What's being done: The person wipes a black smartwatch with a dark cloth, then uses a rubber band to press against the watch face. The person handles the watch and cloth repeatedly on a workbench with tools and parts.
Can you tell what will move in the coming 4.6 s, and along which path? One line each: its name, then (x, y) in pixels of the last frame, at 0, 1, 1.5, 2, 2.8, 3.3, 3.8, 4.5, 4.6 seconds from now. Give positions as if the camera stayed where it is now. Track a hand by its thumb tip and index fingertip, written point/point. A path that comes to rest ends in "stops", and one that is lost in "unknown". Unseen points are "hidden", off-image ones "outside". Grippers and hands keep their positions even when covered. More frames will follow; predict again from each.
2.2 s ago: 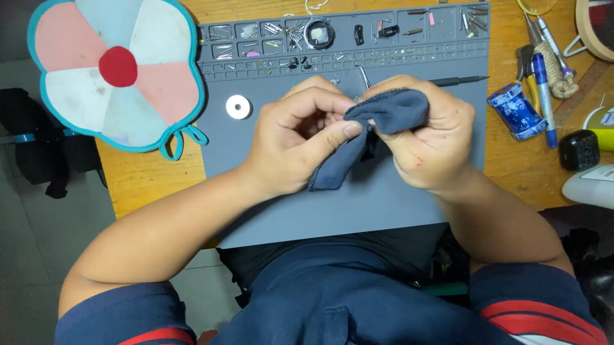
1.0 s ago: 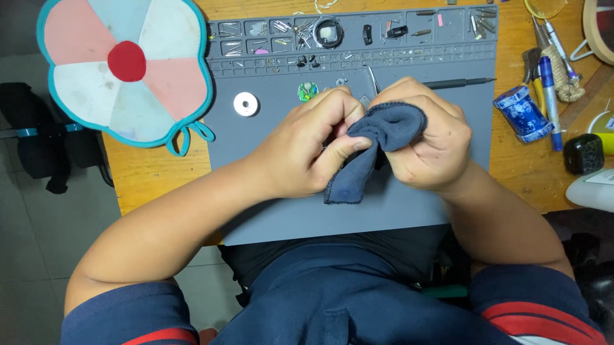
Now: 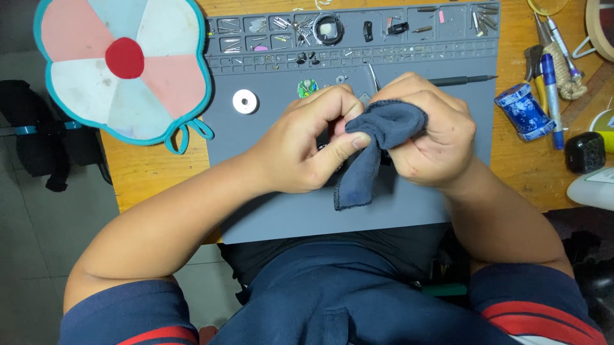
dark blue cleaning cloth: (376, 144) (375, 128) (382, 127) (383, 120) (373, 148) (220, 139) stops
round black watch case: hidden hidden hidden hidden hidden (326, 154) (326, 154) (326, 136) (327, 130)
small black plastic watch piece: hidden hidden hidden (383, 106) (424, 106) hidden hidden (354, 112) (348, 115)
left hand: (366, 136)/(347, 134) (368, 127)/(368, 109) (366, 125)/(376, 103) (358, 113)/(364, 91) (332, 114)/(355, 94) (175, 170)/(208, 133) (309, 179)/(334, 115) (322, 165)/(330, 116) (327, 160)/(333, 107)
right hand: (366, 120)/(376, 114) (376, 114)/(392, 97) (387, 108)/(392, 98) (433, 122)/(450, 96) (430, 117)/(423, 87) (437, 110)/(431, 134) (364, 96)/(409, 97) (345, 127)/(354, 95) (340, 131)/(348, 102)

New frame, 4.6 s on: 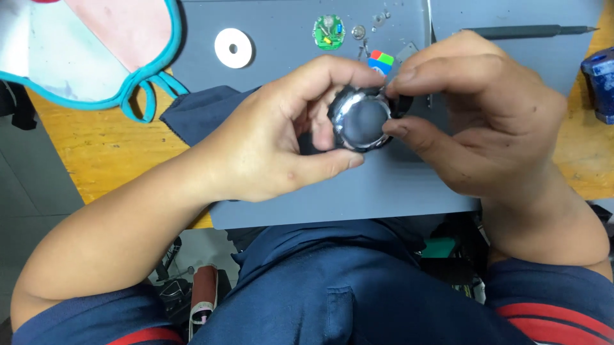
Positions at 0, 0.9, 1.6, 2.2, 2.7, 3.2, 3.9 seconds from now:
round black watch case: (362, 119) (371, 105) (368, 114) (365, 108) (371, 110) (368, 119) (370, 128)
small black plastic watch piece: (401, 103) (425, 79) (395, 102) (372, 119) (379, 119) (373, 128) (376, 136)
left hand: (359, 162)/(376, 85) (353, 133)/(382, 83) (360, 144)/(382, 88) (359, 141)/(373, 76) (364, 142)/(375, 85) (366, 141)/(379, 100) (372, 149)/(387, 113)
right hand: (385, 125)/(404, 81) (424, 89)/(420, 49) (395, 104)/(385, 96) (395, 98)/(388, 104) (406, 112)/(397, 117) (386, 119)/(403, 119) (388, 136)/(407, 107)

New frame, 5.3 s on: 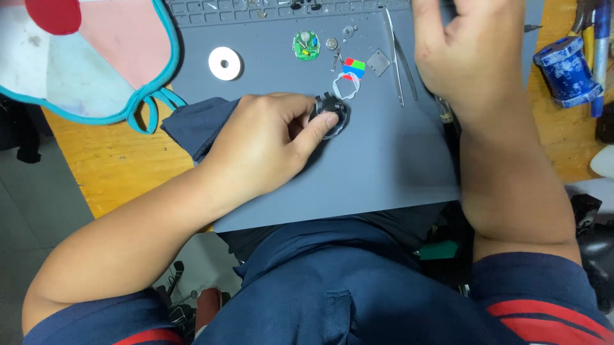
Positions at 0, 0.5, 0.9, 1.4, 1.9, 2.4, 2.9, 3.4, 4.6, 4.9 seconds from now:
dark blue cleaning cloth: (197, 125) (197, 125) (204, 144) (248, 197) (363, 132) (366, 148) (350, 130) (372, 136) (371, 116) (383, 110)
round black watch case: (330, 116) (317, 130) stops
small black plastic watch piece: hidden hidden hidden (369, 67) (433, 158) (403, 142) (392, 148) hidden hidden hidden
left hand: (332, 119)/(295, 141) (307, 109)/(278, 122) (216, 176)/(187, 182) (199, 190)/(195, 211) (342, 143)/(330, 160) (368, 145)/(379, 116) (342, 131)/(353, 113) (369, 137)/(372, 122) (361, 136)/(360, 131) (364, 127)/(371, 123)

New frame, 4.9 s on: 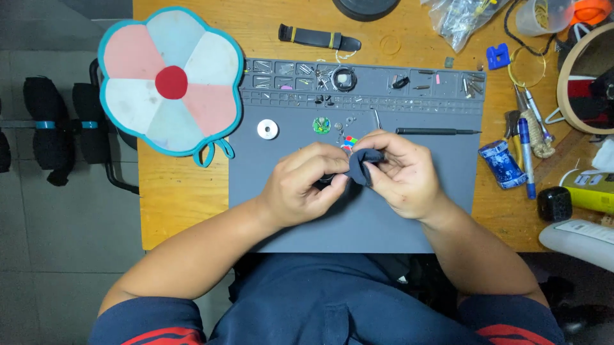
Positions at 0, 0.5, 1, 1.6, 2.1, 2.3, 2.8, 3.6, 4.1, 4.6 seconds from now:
dark blue cleaning cloth: (363, 166) (357, 171) (361, 184) (359, 178) (366, 172) (363, 172) (353, 167) (358, 169) (357, 178) (352, 171)
left hand: (347, 170)/(351, 169) (334, 164)/(335, 162) (342, 178)/(342, 180) (340, 172)/(340, 170) (349, 176)/(346, 174) (349, 178)/(345, 176) (339, 174)/(340, 174) (338, 178)/(347, 186) (334, 180)/(343, 198) (333, 173)/(339, 190)
right hand: (364, 163)/(358, 152) (371, 164)/(356, 146) (361, 167)/(356, 160) (380, 148)/(380, 149) (388, 167)/(369, 159) (383, 171)/(365, 162) (367, 170)/(366, 164) (372, 162)/(365, 156) (368, 166)/(359, 162) (358, 163)/(349, 156)

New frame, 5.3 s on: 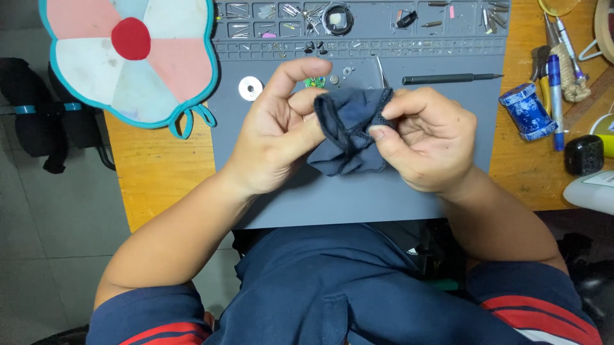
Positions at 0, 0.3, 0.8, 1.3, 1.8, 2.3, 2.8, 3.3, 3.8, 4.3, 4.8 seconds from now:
dark blue cleaning cloth: (350, 129) (351, 136) (352, 134) (341, 133) (348, 146) (351, 159) (351, 159) (355, 161) (342, 148) (358, 155) (356, 156)
left hand: (328, 120)/(325, 71) (348, 145)/(351, 126) (345, 142)/(344, 133) (346, 144)/(332, 147) (349, 147)/(347, 136) (346, 145)/(350, 138) (348, 143)/(351, 136) (351, 146)/(347, 147) (351, 143)/(343, 133) (355, 143)/(352, 142) (352, 140)/(352, 143)
right hand: (376, 127)/(386, 113) (372, 122)/(372, 112) (370, 120)/(362, 113) (361, 128)/(358, 118) (367, 137)/(367, 131) (365, 143)/(384, 144) (365, 139)/(375, 135) (375, 131)/(366, 130) (371, 130)/(375, 117) (368, 127)/(367, 119) (368, 125)/(366, 122)

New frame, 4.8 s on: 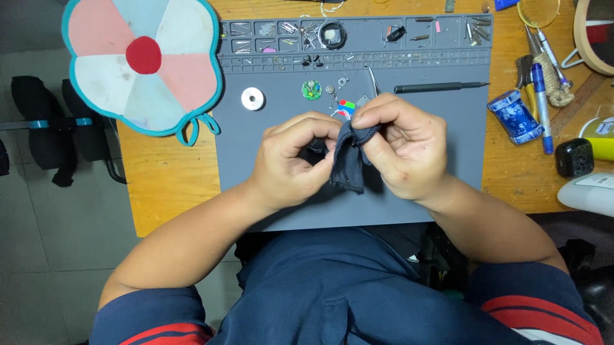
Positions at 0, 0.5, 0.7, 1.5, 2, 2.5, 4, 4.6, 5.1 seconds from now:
dark blue cleaning cloth: (350, 155) (340, 156) (348, 158) (336, 157) (340, 157) (336, 155) (334, 161) (345, 171) (342, 164)
left hand: (345, 140)/(345, 143) (350, 146)/(344, 140) (342, 137)/(345, 141) (347, 151)/(336, 146) (347, 150)/(334, 154) (340, 142)/(331, 149) (347, 150)/(333, 142) (345, 150)/(332, 142) (349, 150)/(339, 139)
right hand: (361, 128)/(359, 125) (361, 134)/(364, 128) (361, 134)/(362, 130) (359, 134)/(360, 133) (357, 135)/(356, 135) (357, 139)/(355, 134) (360, 139)/(353, 133) (359, 147)/(355, 143) (360, 138)/(362, 135)

